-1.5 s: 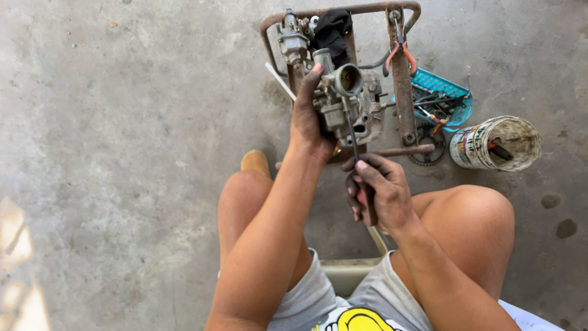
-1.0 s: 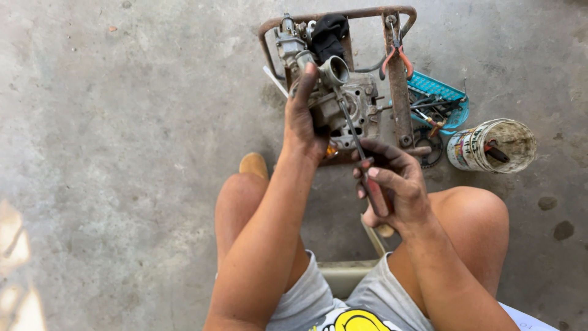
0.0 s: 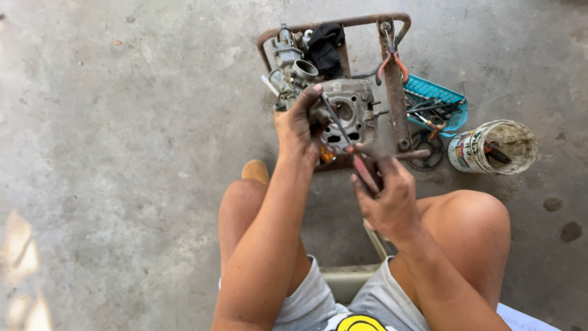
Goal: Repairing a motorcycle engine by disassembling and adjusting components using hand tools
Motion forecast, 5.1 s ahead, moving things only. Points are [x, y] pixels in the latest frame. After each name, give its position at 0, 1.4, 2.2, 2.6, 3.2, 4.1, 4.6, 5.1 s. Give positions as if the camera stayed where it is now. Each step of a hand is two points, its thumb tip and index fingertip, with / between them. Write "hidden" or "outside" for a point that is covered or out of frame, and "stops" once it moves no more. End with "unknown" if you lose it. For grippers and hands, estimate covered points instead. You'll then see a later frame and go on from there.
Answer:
grey metal carburetor: [294, 87] [308, 88] [318, 88] [313, 87] [316, 87] [355, 64] [341, 44] [332, 50]
red-handled screwdriver: [352, 150] [360, 149] [362, 153] [363, 150] [379, 140] [398, 78] [373, 64] [354, 72]
left hand: [322, 87]/[303, 91] [337, 86]/[303, 86] [345, 92]/[310, 89] [341, 90]/[305, 89] [335, 89]/[312, 88] [352, 89]/[335, 79] [344, 91]/[327, 73] [344, 96]/[323, 83]
right hand: [347, 178]/[360, 159] [351, 168]/[363, 146] [370, 161]/[363, 150] [372, 156]/[364, 153] [374, 144]/[376, 135] [359, 95]/[388, 87] [355, 82]/[374, 73] [347, 95]/[360, 86]

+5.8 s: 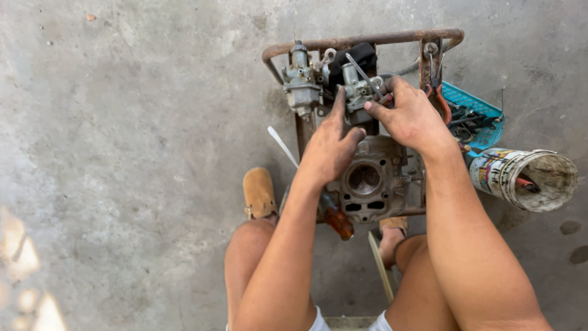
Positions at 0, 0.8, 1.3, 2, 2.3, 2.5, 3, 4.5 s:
grey metal carburetor: [360, 95] [376, 81] stops
red-handled screwdriver: [379, 92] [348, 107] [390, 139] [423, 157] [441, 137] [418, 140] [409, 143] [436, 136]
orange-handled flat screwdriver: [310, 182] [310, 182] [311, 136] [366, 220] [384, 187] [379, 183] [379, 168] [436, 152]
left hand: [363, 134]/[342, 90] [349, 111]/[347, 125] [342, 174]/[343, 154] [416, 202]/[400, 102] [357, 159]/[354, 145] [360, 177]/[364, 141] [397, 154]/[383, 148] [450, 178]/[433, 169]
right hand: [367, 109]/[377, 103] [355, 129]/[349, 119] [382, 163]/[392, 149] [402, 138]/[399, 149] [422, 121]/[419, 144] [393, 132]/[397, 158] [409, 125]/[397, 130] [432, 167]/[420, 165]

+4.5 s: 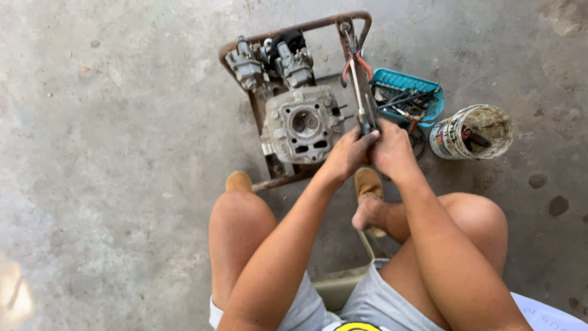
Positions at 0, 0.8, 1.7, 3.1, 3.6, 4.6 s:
red-handled screwdriver: [370, 112] [372, 113] [376, 95] [375, 105] [373, 86] [352, 70]
orange-handled flat screwdriver: [363, 115] [366, 122] [369, 107] [366, 109] [366, 97] [357, 81]
finned engine cylinder head: [301, 125] [301, 125] [301, 125] [301, 125] [301, 125] [313, 120]
left hand: [382, 135]/[377, 138] [392, 130]/[372, 119] [391, 124]/[373, 114] [396, 125]/[365, 116] [386, 129]/[365, 108] [291, 118]/[276, 118]
right hand: [375, 136]/[367, 138] [362, 147]/[370, 131] [374, 120]/[370, 117] [363, 136]/[376, 119] [363, 114]/[363, 107] [344, 107]/[360, 100]

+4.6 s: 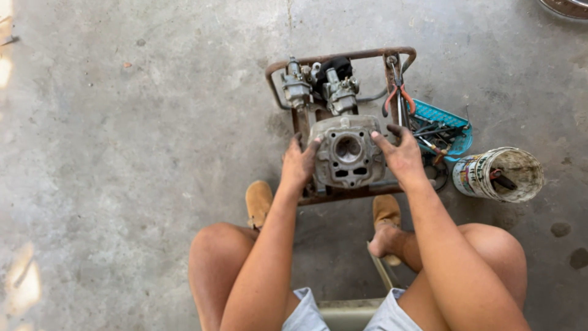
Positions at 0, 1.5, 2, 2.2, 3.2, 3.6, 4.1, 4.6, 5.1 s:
left hand: [317, 140]/[300, 136] [304, 132]/[303, 123] [305, 133]/[304, 125] [305, 131]/[302, 126] [318, 134]/[294, 126] [302, 121]/[294, 120] [303, 132]/[288, 123] [305, 134]/[288, 125] [310, 133]/[289, 121]
right hand: [373, 136]/[388, 129] [411, 125]/[399, 129] [397, 132]/[404, 132] [393, 129]/[410, 129] [379, 136]/[376, 140] [394, 126]/[376, 115] [386, 131]/[383, 120] [379, 131]/[377, 124] [374, 128]/[376, 122]

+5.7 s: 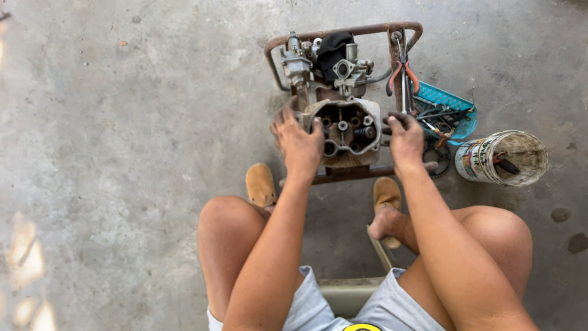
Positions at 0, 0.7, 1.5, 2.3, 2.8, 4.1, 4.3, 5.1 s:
red-handled screwdriver: [412, 106] [428, 116] [418, 121] [414, 130] [398, 126] [313, 70] [313, 70] [309, 73]
orange-handled flat screwdriver: [404, 107] [412, 116] [398, 120] [403, 116] [377, 111] [311, 119] [312, 121] [312, 125]
finned engine cylinder head: [342, 132] [338, 132] [335, 134] [335, 134] [336, 133] [326, 122] stops
left hand: [317, 122]/[297, 100] [379, 150]/[371, 139] [382, 154]/[375, 149] [382, 156]/[376, 149] [389, 131]/[378, 136] [341, 139]/[335, 134] [340, 146]/[333, 138] [344, 151]/[332, 141]
right hand: [392, 118]/[392, 114] [390, 145]/[411, 128] [384, 152]/[415, 128] [388, 146]/[413, 142] [373, 146]/[392, 132] [346, 110]/[350, 103] [346, 112]/[349, 105] [344, 106]/[346, 101]

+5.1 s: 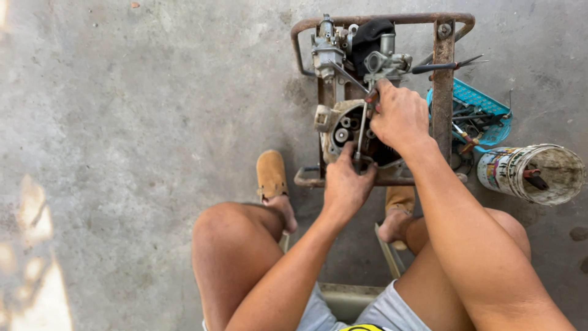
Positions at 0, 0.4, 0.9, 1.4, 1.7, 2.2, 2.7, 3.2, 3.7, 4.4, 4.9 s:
red-handled screwdriver: [369, 94] [377, 93] [414, 111] [410, 116] [406, 130] [403, 137] [413, 138] [411, 134] [407, 131] [396, 137] [403, 131]
orange-handled flat screwdriver: [357, 154] [354, 149] [362, 139] [348, 136] [337, 145] [343, 153] [340, 151] [338, 156] [366, 136] [377, 161] [371, 159]
finned engine cylinder head: [358, 136] [360, 141] [375, 145] [372, 144] [377, 151] stops
left hand: [375, 165]/[361, 149] [369, 163]/[358, 147] [357, 161]/[358, 136] [351, 150]/[343, 143] [340, 160]/[335, 159] [349, 173]/[348, 169] [335, 192]/[350, 153] [354, 175]/[360, 152] [394, 142]/[384, 129] [406, 184]/[389, 187] [401, 182]/[385, 187]
right hand: [379, 109]/[382, 102] [377, 115]/[384, 106] [397, 135]/[409, 123] [396, 132]/[406, 129] [399, 148]/[405, 142] [399, 149]/[392, 135] [411, 149]/[403, 132] [406, 143]/[401, 127] [404, 138]/[402, 125] [395, 148]/[396, 136] [400, 138]/[396, 131]

